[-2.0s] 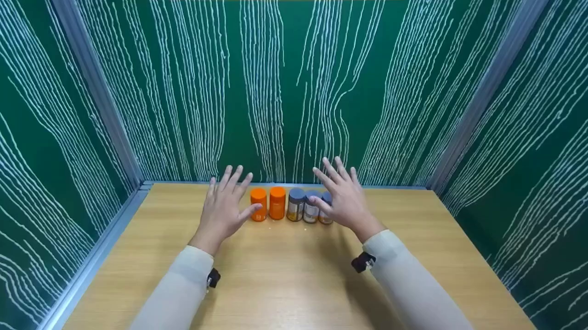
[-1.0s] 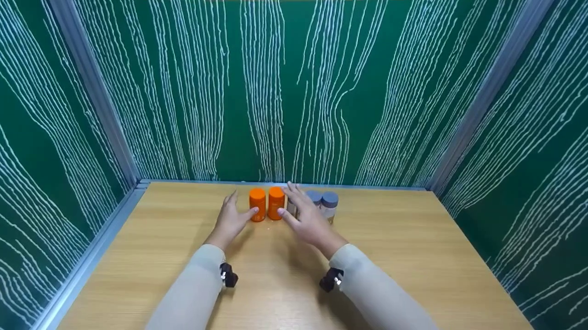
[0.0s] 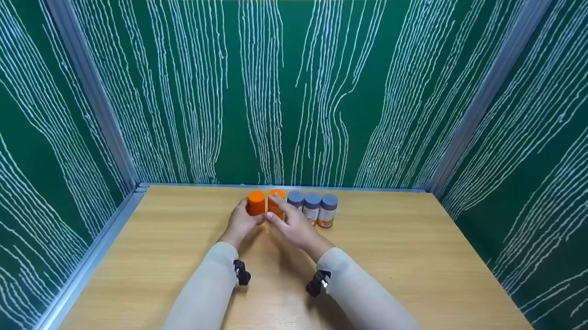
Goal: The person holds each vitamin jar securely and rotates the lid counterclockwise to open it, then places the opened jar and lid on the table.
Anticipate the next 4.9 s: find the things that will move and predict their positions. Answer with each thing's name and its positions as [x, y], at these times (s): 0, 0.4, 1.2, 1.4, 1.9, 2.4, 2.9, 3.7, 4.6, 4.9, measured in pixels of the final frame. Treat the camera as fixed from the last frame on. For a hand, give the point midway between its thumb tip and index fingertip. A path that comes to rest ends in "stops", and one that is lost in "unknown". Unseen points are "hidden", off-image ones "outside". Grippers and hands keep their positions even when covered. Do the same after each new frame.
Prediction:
orange vitamin jar: [256, 210] [257, 211] [262, 213] [267, 213] [270, 215] [276, 218] [280, 217] [285, 220] stops
orange jar lid: [256, 197] [258, 198] [271, 200] [276, 199] [283, 205] [291, 212] [296, 211] [301, 214] [302, 219] [301, 220]
left hand: [270, 203] [270, 206] [280, 208] [284, 208] [289, 210] [294, 216] [295, 215] [301, 219] stops
right hand: [280, 203] [280, 203] [284, 197] [289, 195] [290, 199] [294, 206] [300, 206] [306, 209] [309, 209] [309, 213]

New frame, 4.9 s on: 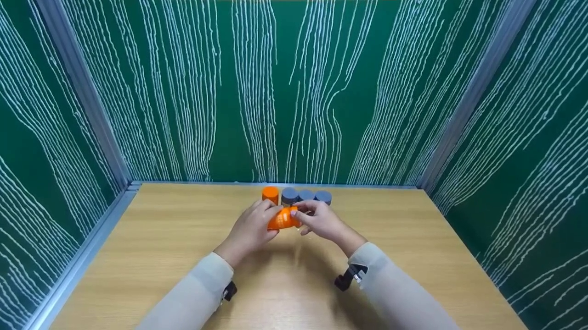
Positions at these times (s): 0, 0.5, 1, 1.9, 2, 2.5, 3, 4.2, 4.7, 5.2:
right hand: [303, 209] [302, 211] [302, 213] [300, 213] [299, 213] [299, 217] [300, 219] [300, 219] [302, 221] [302, 210]

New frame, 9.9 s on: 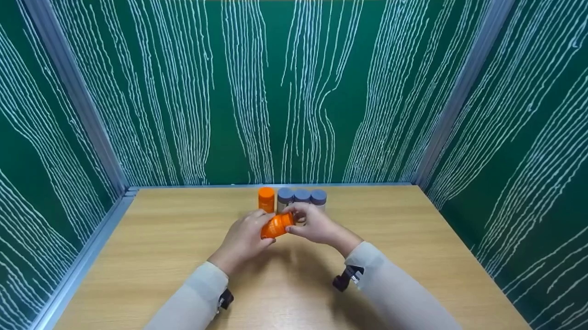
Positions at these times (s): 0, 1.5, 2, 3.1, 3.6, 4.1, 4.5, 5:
orange vitamin jar: [274, 226] [268, 223] [245, 216] [162, 224] [149, 228] [137, 233] stops
orange jar lid: [288, 220] [296, 211] [320, 196] [368, 217] [388, 224] [408, 229] [417, 230] [417, 231]
left hand: [290, 227] [280, 223] [258, 215] [174, 222] [159, 227] [146, 232] [146, 232] [147, 204]
right hand: [296, 220] [305, 210] [328, 194] [377, 215] [398, 223] [418, 225] [428, 229] [415, 210]

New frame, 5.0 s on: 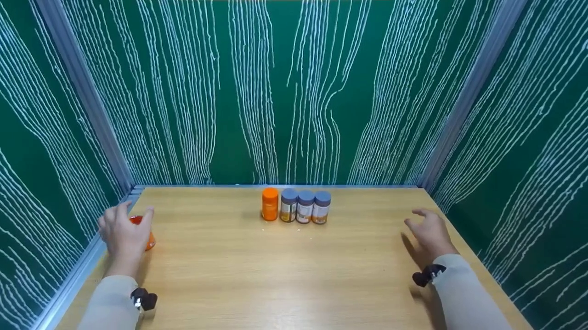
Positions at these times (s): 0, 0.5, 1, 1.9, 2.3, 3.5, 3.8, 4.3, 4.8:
orange jar lid: [270, 193] [270, 193] [270, 193] [270, 193] [269, 194] [267, 195] [269, 195] [282, 204] [286, 208]
left hand: [153, 202] [197, 194] [240, 198] [273, 200] [279, 200] [277, 201] [277, 201] [289, 209] [293, 212]
right hand: [421, 213] [382, 199] [341, 192] [297, 193] [289, 199] [292, 196] [293, 195] [290, 197] [291, 205]

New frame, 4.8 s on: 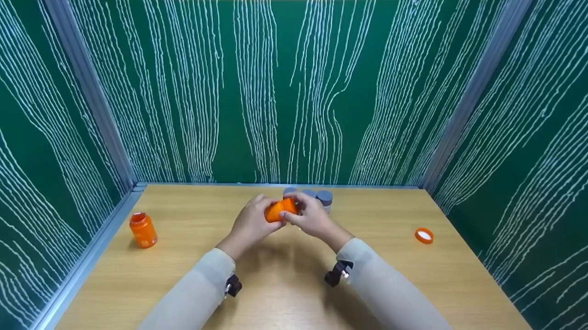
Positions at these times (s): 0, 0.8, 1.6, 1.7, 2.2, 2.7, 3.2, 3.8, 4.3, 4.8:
orange jar lid: [288, 206] [286, 211] [287, 216] stops
right hand: [293, 203] [293, 202] [294, 211] [294, 212] [296, 215] [296, 208] [296, 212] [298, 217] [297, 209] [297, 214]

